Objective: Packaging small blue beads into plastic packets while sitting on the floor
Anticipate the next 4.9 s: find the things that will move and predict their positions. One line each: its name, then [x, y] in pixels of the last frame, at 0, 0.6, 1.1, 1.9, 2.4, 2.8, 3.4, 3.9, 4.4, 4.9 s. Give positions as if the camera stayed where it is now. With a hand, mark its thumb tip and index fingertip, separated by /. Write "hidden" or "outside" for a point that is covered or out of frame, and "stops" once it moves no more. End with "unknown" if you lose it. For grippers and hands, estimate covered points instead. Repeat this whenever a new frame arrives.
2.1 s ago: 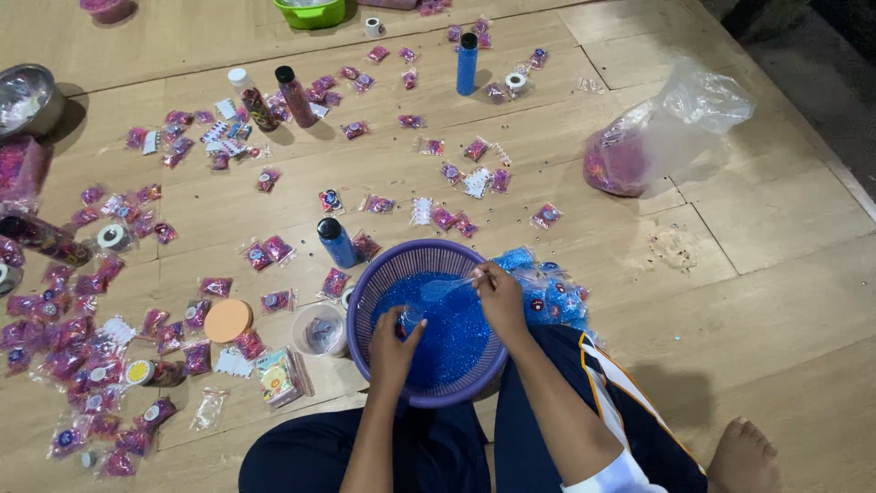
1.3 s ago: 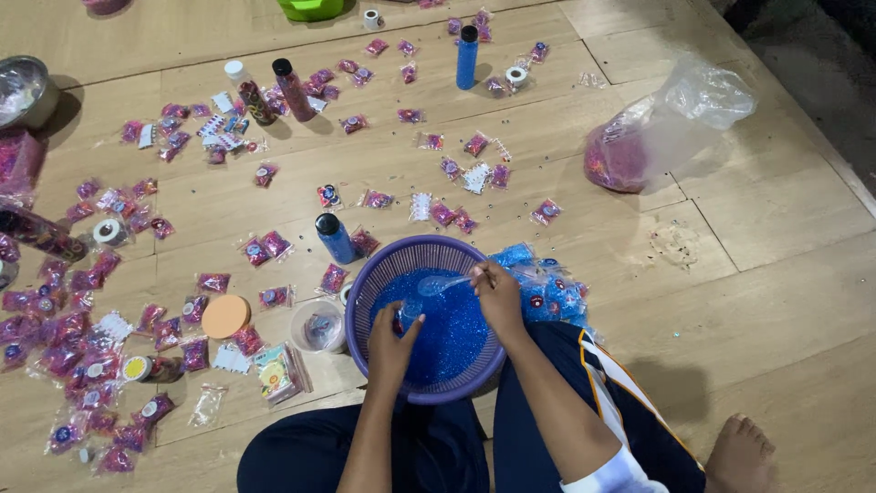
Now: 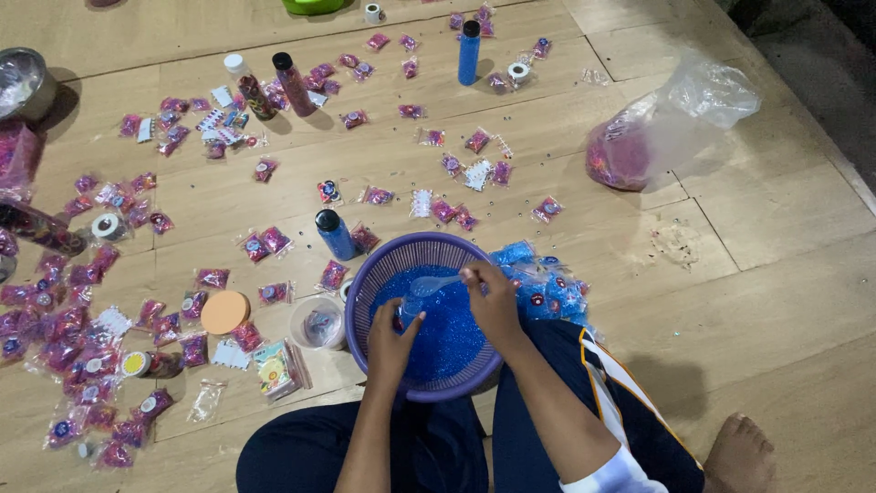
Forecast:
clear plastic spoon: [430, 285] [447, 297] [425, 300] [428, 307] [440, 319] [435, 290] [427, 296] [458, 315] hidden hidden
right hand: [468, 270]/[462, 272] [462, 293]/[456, 281] [446, 292]/[442, 294] [448, 299]/[436, 292] [450, 300]/[445, 307] [471, 275]/[464, 277] [457, 277]/[450, 284] [465, 302]/[458, 298] [444, 294]/[442, 294] [426, 311]/[425, 299]

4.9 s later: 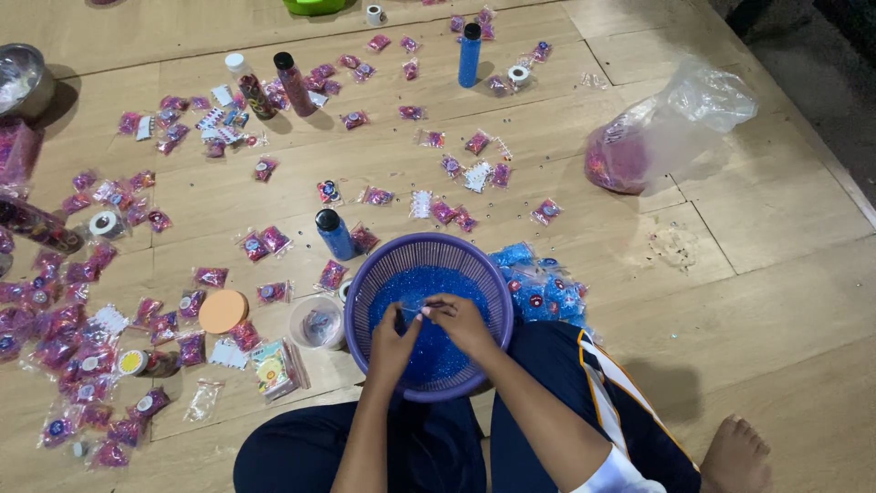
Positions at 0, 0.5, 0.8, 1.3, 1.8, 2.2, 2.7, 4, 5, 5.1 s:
left hand: [420, 315]/[410, 305] [422, 317]/[416, 318] [424, 317]/[417, 322] [417, 313]/[416, 318] [421, 316]/[421, 315] [416, 314]/[414, 319] [408, 313]/[415, 319] [417, 316]/[416, 316] [417, 312]/[417, 305] [423, 318]/[416, 306]

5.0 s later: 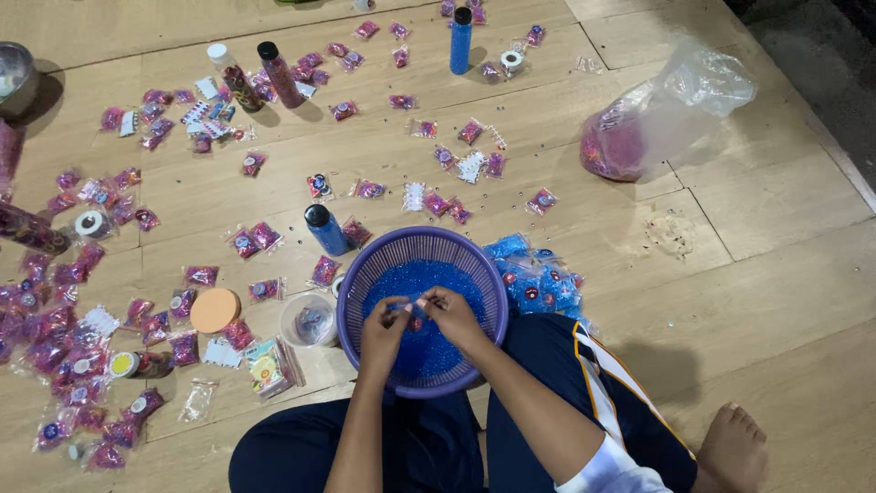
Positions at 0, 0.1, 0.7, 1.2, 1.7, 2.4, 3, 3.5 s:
small clear packet with red sticker: [413, 316] [409, 314] [415, 309] [411, 314] [411, 317] [430, 320] [448, 325] [466, 320]
left hand: [411, 307]/[410, 300] [417, 313]/[410, 301] [417, 310]/[408, 305] [411, 309]/[410, 305] [410, 310]/[410, 307] [433, 330]/[425, 314] [445, 342]/[439, 317] [457, 337]/[455, 324]
right hand: [420, 303]/[419, 302] [420, 301]/[419, 300] [424, 297]/[422, 295] [417, 302]/[414, 300] [416, 304]/[414, 303] [437, 300]/[436, 303] [462, 309]/[459, 313] [482, 306]/[477, 306]

